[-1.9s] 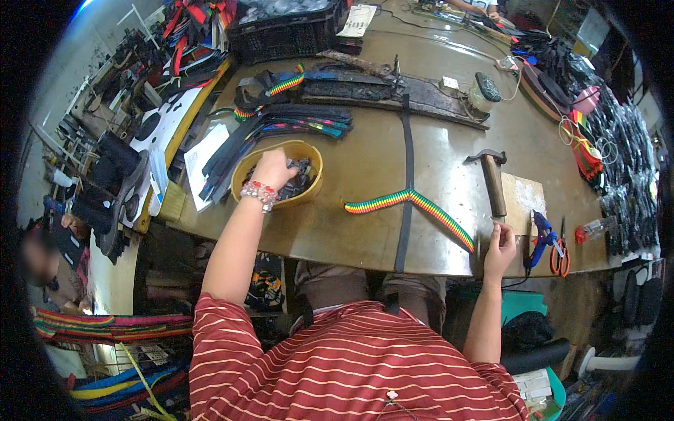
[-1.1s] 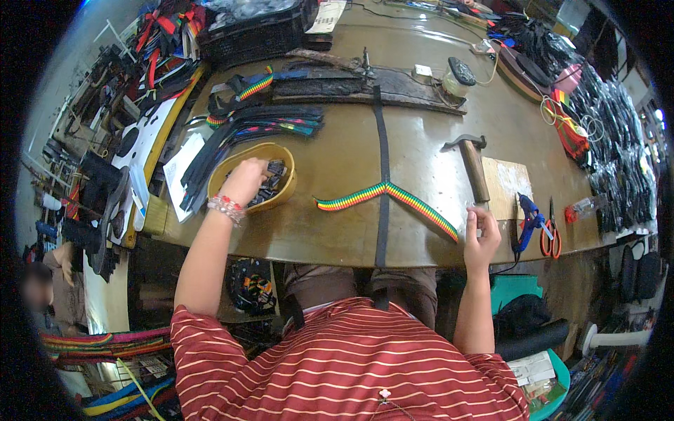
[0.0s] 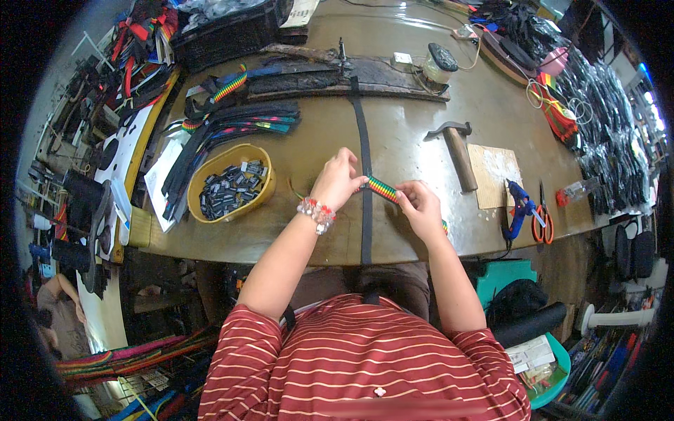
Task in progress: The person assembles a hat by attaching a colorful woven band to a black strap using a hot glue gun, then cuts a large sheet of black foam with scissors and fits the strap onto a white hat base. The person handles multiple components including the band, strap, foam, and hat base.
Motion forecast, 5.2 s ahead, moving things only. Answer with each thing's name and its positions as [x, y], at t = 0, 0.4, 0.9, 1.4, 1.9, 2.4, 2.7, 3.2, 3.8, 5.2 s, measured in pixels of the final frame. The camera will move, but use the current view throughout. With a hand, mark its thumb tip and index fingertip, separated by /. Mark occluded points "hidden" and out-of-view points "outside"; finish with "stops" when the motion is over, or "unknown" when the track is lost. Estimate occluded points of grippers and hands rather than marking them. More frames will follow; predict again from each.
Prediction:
rainbow striped woven band: [372, 184] [363, 184] [379, 186] [380, 188] [377, 187] [367, 191] [376, 217] [370, 202] [362, 182] [367, 194]
narrow black strap: [365, 163] [367, 166] [370, 159] [370, 158] [369, 153] [366, 166] [390, 195] [384, 181] [377, 163] [357, 198]
small woven label: [363, 182] [363, 184] [361, 183] [357, 182] [353, 195] [347, 216] [347, 216] hidden hidden hidden
wooden-handled hammer: [458, 155] [458, 155] [458, 155] [458, 155] [458, 155] [459, 143] [453, 139] [401, 241] [462, 194] [462, 194]
left hand: [366, 177]/[353, 163] [373, 226]/[374, 219] [351, 201]/[363, 189] [351, 202]/[363, 188] [353, 201]/[365, 189] [357, 216]/[366, 195] [386, 277]/[392, 237] unknown
right hand: [398, 195]/[399, 190] [379, 215]/[374, 204] [370, 169]/[378, 172] [368, 169]/[377, 172] [367, 169]/[377, 169] [422, 154]/[420, 143] [452, 153]/[455, 137] [402, 248]/[412, 229] [414, 205]/[420, 178] [371, 199]/[369, 190]

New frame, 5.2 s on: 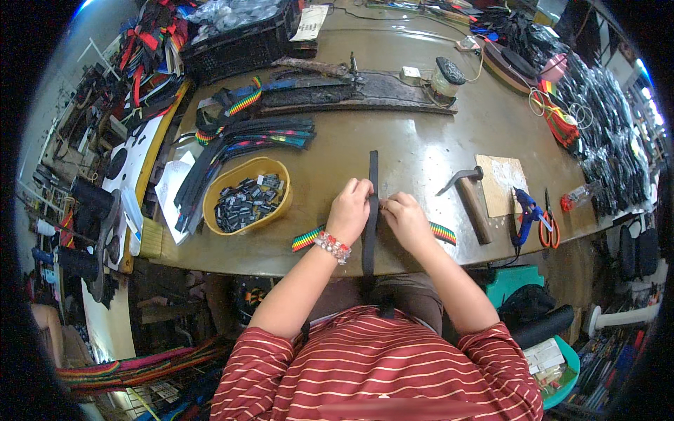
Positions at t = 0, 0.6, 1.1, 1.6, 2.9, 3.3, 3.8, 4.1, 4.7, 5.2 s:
small woven label: hidden hidden [266, 172] [400, 253] [371, 203] [341, 201] [355, 197] [366, 200] [392, 237] [380, 204]
blue hot glue gun: [528, 210] [528, 210] [528, 210] [528, 210] [534, 187] [410, 198] [400, 202] [526, 202] stops
left hand: [366, 199]/[369, 195] [349, 234]/[357, 223] [262, 172]/[262, 167] [362, 218]/[368, 214] [343, 200]/[346, 199] [343, 201]/[346, 198] [341, 203]/[344, 199] [339, 203]/[344, 200] [382, 231]/[382, 228] [358, 213]/[365, 205]
right hand: [386, 211]/[383, 202] [389, 211]/[381, 197] [390, 208]/[388, 195] [372, 224]/[373, 209] [524, 191]/[534, 195] [405, 216]/[421, 203] [418, 204]/[430, 194] [517, 203]/[527, 205] [391, 226]/[396, 230] [375, 202]/[385, 200]

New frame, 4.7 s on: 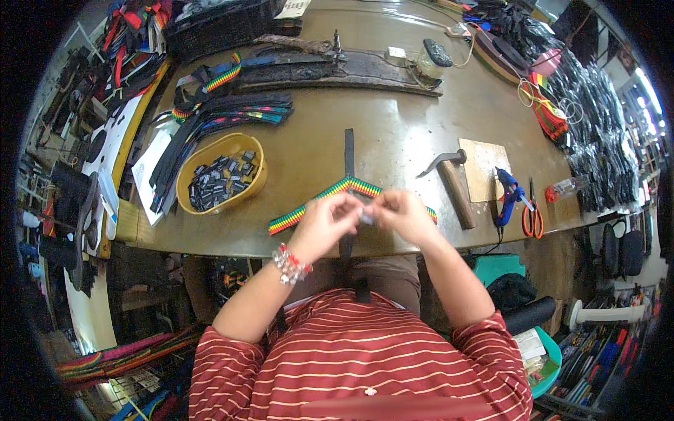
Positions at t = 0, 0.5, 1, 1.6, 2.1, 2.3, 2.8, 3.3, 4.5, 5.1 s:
rainbow striped woven band: [350, 183] [360, 189] [353, 186] [333, 191] [359, 192] [363, 205] [362, 208] [243, 65] hidden hidden
narrow black strap: [350, 172] [348, 198] [352, 200] [340, 188] [358, 173] [369, 187] [369, 181] [304, 101] hidden hidden
small woven label: [364, 215] [355, 180] [362, 176] [375, 180] [363, 209] [363, 209] [363, 209] [232, 60] hidden hidden
wooden-handled hammer: [454, 189] [454, 189] [454, 189] [454, 189] [451, 180] [417, 214] [409, 192] [444, 176] stops
bundle of dark and colorful straps: [206, 109] [206, 109] [206, 109] [206, 109] [206, 109] [206, 109] [206, 109] [206, 109] [216, 114] [190, 84]
left hand: [358, 211]/[359, 208] [335, 192]/[342, 184] [343, 203]/[347, 188] [343, 162]/[341, 161] [383, 243]/[378, 201] [385, 259]/[384, 219] [379, 256]/[379, 230] [222, 81]/[229, 80] [205, 153]/[189, 132] [162, 90]/[159, 76]
right hand: [368, 206]/[373, 211] [353, 182]/[363, 180] [369, 202]/[360, 191] [363, 200]/[354, 189] [451, 190]/[459, 166] [409, 223]/[417, 193] [412, 201]/[418, 174] [447, 188]/[458, 175] stops

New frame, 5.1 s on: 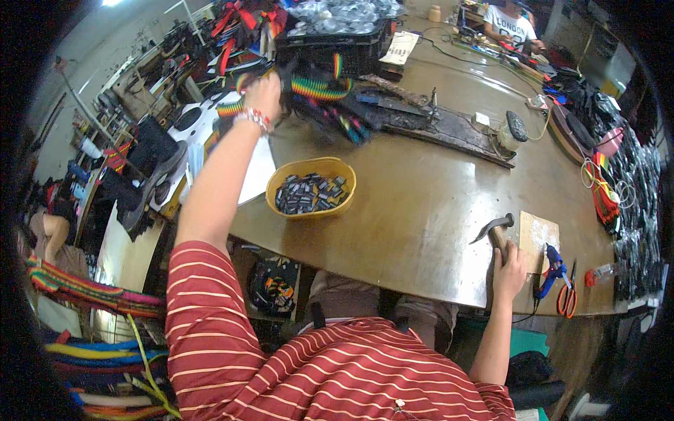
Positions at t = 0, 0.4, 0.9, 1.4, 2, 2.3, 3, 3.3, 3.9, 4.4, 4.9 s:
wooden-handled hammer: [500, 241] [500, 244] [502, 243] [507, 246] [501, 242] [499, 242] [513, 236] [513, 236] [513, 236] [513, 236] [513, 250]
orange-handled scissors: [569, 294] [569, 294] [569, 294] [569, 294] [569, 294] [569, 294] [574, 296] [497, 246] [540, 195] [573, 221] [595, 241]
yellow tub of labels: [311, 188] [311, 188] [311, 188] [311, 188] [311, 188] [321, 188] [446, 221] [446, 222] [525, 182] [582, 229] [584, 231]
bundle of dark and colorful straps: [300, 100] [162, 165] [127, 251] [132, 234] stops
left hand: [271, 95]/[271, 82] [125, 141]/[132, 105] [101, 238]/[105, 220] [106, 246]/[100, 225] [115, 174]/[106, 168] [302, 218]/[290, 201] [397, 220]/[411, 177] [384, 170]/[382, 154] [367, 173]/[369, 164] [364, 177]/[366, 166] [369, 179]/[372, 167]
right hand: [500, 252]/[511, 244] [501, 249]/[512, 241] [508, 251]/[519, 243] [513, 255]/[523, 249] [505, 253]/[515, 248] [493, 254]/[504, 248] [573, 295]/[575, 306] [505, 263]/[510, 248] [512, 230]/[518, 224] [573, 245]/[582, 237] [486, 255]/[505, 237]

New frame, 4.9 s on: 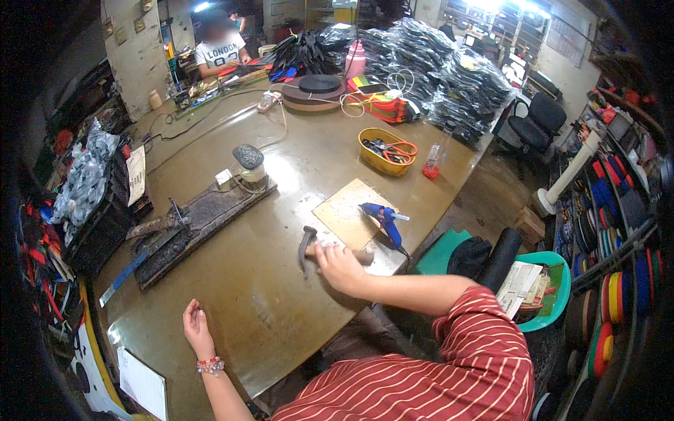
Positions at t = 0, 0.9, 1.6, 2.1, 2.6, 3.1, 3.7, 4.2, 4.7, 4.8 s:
wooden-handled hammer: [332, 253] hidden [390, 148] stops
long dark wooden cutter board: [202, 223] [202, 223] [202, 223] [202, 223] [197, 219] [200, 207] stops
rolled black foam sheet: [499, 259] [499, 259] [499, 259] [499, 259] [499, 259] [499, 259] [484, 281] [491, 280] [537, 254] [556, 238]
left hand: [199, 312]/[193, 301] [209, 309]/[206, 302] [203, 309]/[201, 299] [172, 298]/[150, 294] [161, 281]/[139, 281] [241, 282]/[235, 263] [243, 284]/[244, 272] [238, 286]/[239, 271] stops
right hand: [324, 269]/[322, 242] [366, 148]/[354, 138] [399, 313]/[398, 303] [311, 232]/[305, 212] [262, 188]/[271, 177] [483, 183]/[471, 172] [470, 284]/[504, 275] [495, 281]/[516, 272] [549, 251]/[568, 245] [559, 243]/[590, 228]

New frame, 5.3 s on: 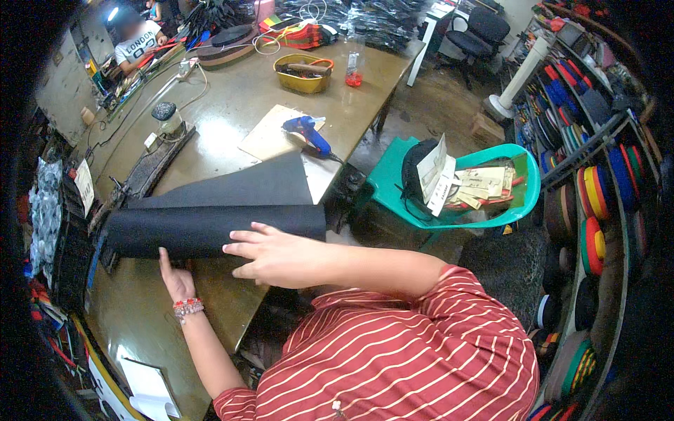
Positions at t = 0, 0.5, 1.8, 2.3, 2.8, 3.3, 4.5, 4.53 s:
orange-handled scissors: [319, 64] [319, 64] hidden [319, 62] [274, 10] [186, 280] [103, 92] [113, 76]
rolled black foam sheet: [216, 223] [222, 231] [223, 267] [223, 270] [214, 282] [219, 314] [159, 262] [158, 262]
stack of white paper patterns: [436, 175] [435, 167] [222, 100] stops
left hand: [150, 255]/[157, 239] [166, 261]/[158, 254] [179, 309]/[165, 308] [176, 315]/[165, 317] [221, 285]/[201, 269] [269, 341]/[234, 298] [235, 304]/[206, 267] [223, 306]/[197, 273]
right hand: [256, 280]/[228, 271] [410, 186]/[439, 174] [279, 71]/[279, 67] [331, 69]/[333, 61] [281, 27]/[290, 17] [214, 280]/[216, 253] [126, 109]/[136, 94] [132, 93]/[142, 81]

